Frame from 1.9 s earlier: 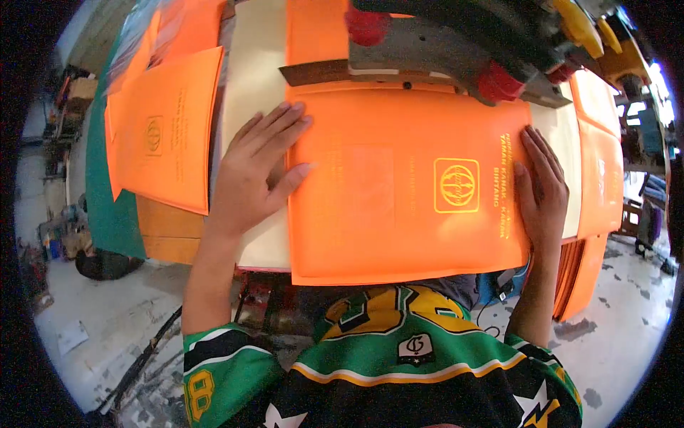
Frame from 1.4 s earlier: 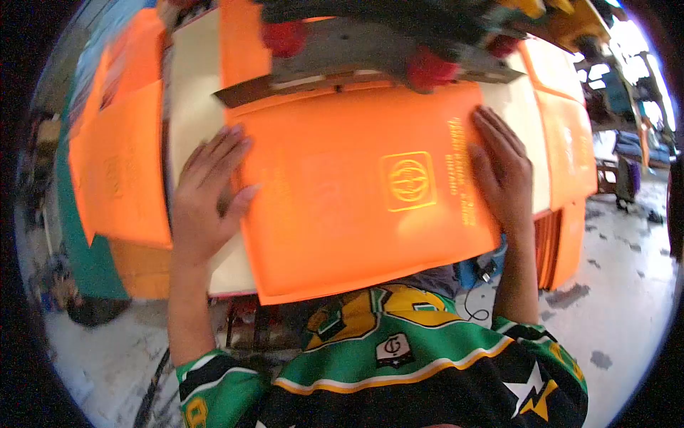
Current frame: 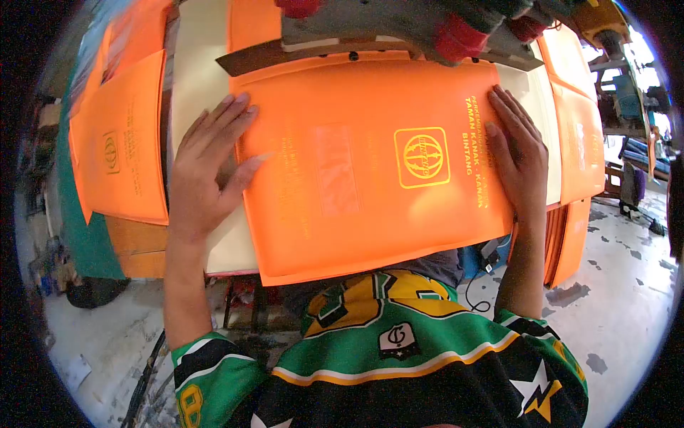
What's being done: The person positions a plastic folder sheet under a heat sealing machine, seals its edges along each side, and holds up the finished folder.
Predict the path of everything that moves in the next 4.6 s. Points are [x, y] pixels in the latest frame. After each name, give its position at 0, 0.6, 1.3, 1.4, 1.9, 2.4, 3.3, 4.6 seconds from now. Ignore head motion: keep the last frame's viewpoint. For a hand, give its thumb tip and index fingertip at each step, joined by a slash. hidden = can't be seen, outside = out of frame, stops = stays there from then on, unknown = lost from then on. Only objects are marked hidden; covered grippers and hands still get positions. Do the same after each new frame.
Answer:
orange plastic folder with gold print: [366, 155] [371, 153] [401, 147] [402, 147] [409, 142] [416, 139] [414, 191] [390, 198]
left hand: [258, 157]/[250, 109] [256, 153]/[252, 105] [253, 153]/[248, 105] [252, 152]/[248, 105] [256, 150]/[247, 105] [308, 211]/[320, 186] [402, 276]/[400, 233] [388, 275]/[386, 228]
right hand: [494, 126]/[495, 97] [494, 125]/[495, 97] [498, 132]/[501, 106] [498, 132]/[502, 106] [509, 145]/[511, 132] [501, 148]/[515, 127] [495, 139]/[494, 105] [493, 127]/[500, 84]

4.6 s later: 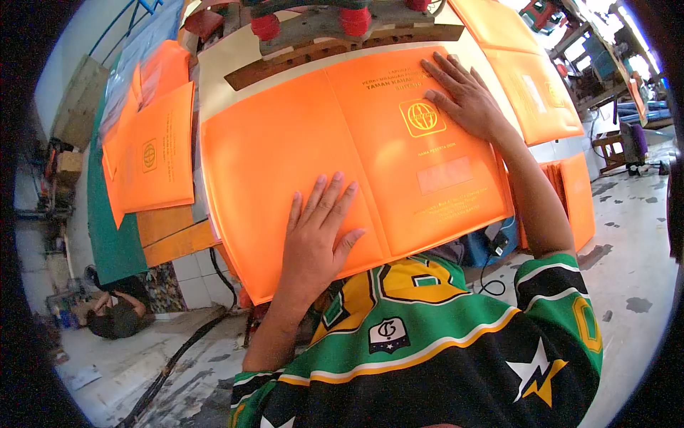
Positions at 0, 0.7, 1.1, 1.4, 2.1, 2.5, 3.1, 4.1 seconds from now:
orange plastic folder with gold print: [353, 166] [356, 166] [356, 166] [356, 166] [357, 169] [365, 152] [367, 154] [355, 173]

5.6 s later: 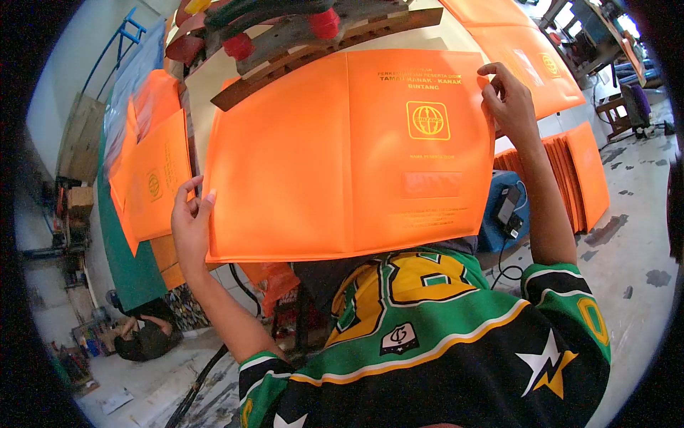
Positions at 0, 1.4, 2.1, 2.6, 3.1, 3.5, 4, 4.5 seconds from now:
orange plastic folder with gold print: [349, 156] [367, 164] [364, 161] [366, 157] [356, 181] [353, 172] stops
left hand: [211, 191]/[203, 179] [312, 112]/[315, 92] [292, 134]/[290, 113] [270, 138]/[256, 115] [249, 168]/[225, 161] [233, 167]/[216, 158] [275, 135]/[282, 120] [274, 131]/[287, 115]
right hand: [484, 86]/[482, 74] [425, 102]/[418, 84] [402, 170]/[384, 120] [397, 145]/[381, 103] [397, 206]/[385, 155] [400, 204]/[387, 157] [403, 200]/[385, 155] unknown

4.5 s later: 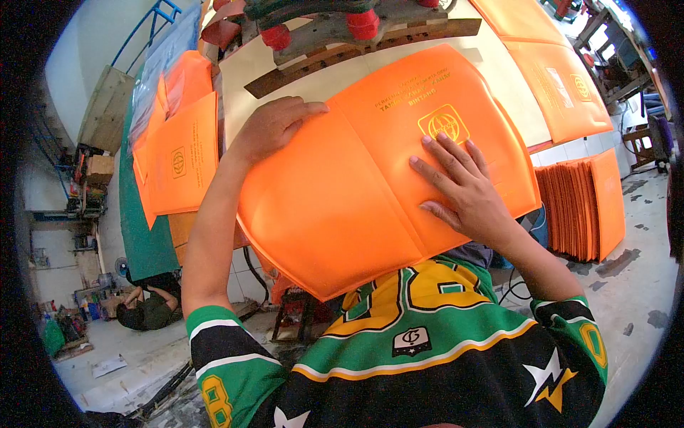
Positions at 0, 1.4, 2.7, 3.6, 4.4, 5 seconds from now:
orange plastic folder with gold print: [379, 171] [375, 155] [387, 142] [397, 128] [419, 126] [412, 139]
left hand: [307, 123]/[321, 109] [293, 127]/[302, 109] [281, 153]/[280, 132] [284, 120]/[282, 101] [306, 115]/[302, 95] [290, 127]/[295, 99]

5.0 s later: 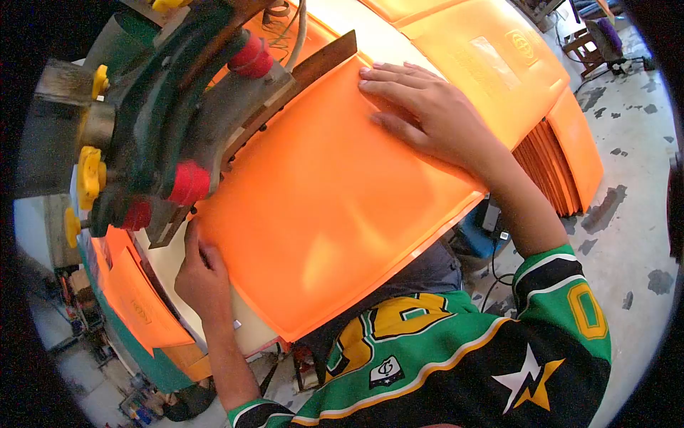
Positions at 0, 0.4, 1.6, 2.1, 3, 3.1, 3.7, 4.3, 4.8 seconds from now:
orange plastic folder with gold print: [326, 193] [332, 190] [297, 220] [309, 214] [325, 199] [325, 199] [317, 209] [304, 218] [308, 212]

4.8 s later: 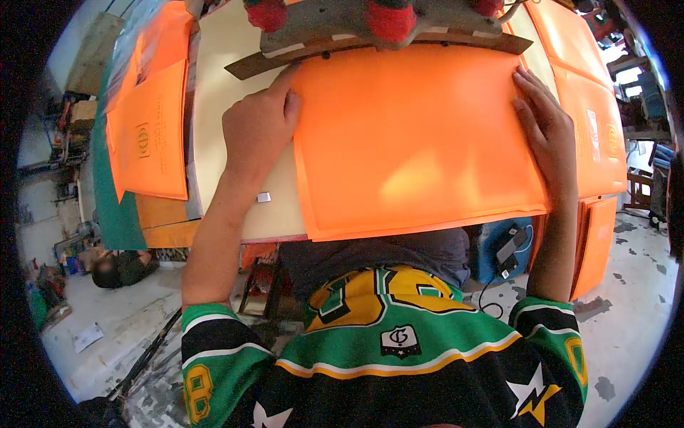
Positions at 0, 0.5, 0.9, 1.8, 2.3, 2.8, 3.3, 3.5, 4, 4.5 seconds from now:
orange plastic folder with gold print: [419, 137] [422, 128] [428, 115] [407, 113] [412, 115] [420, 115] [414, 114] stops
left hand: [289, 92]/[293, 68] [372, 203]/[371, 140] [393, 178]/[397, 115] [382, 210]/[376, 147] [383, 206]/[377, 144] stops
right hand: [520, 101]/[520, 78] [500, 134]/[501, 97] [465, 142]/[470, 84] [505, 158]/[515, 122] [515, 157]/[519, 129] stops

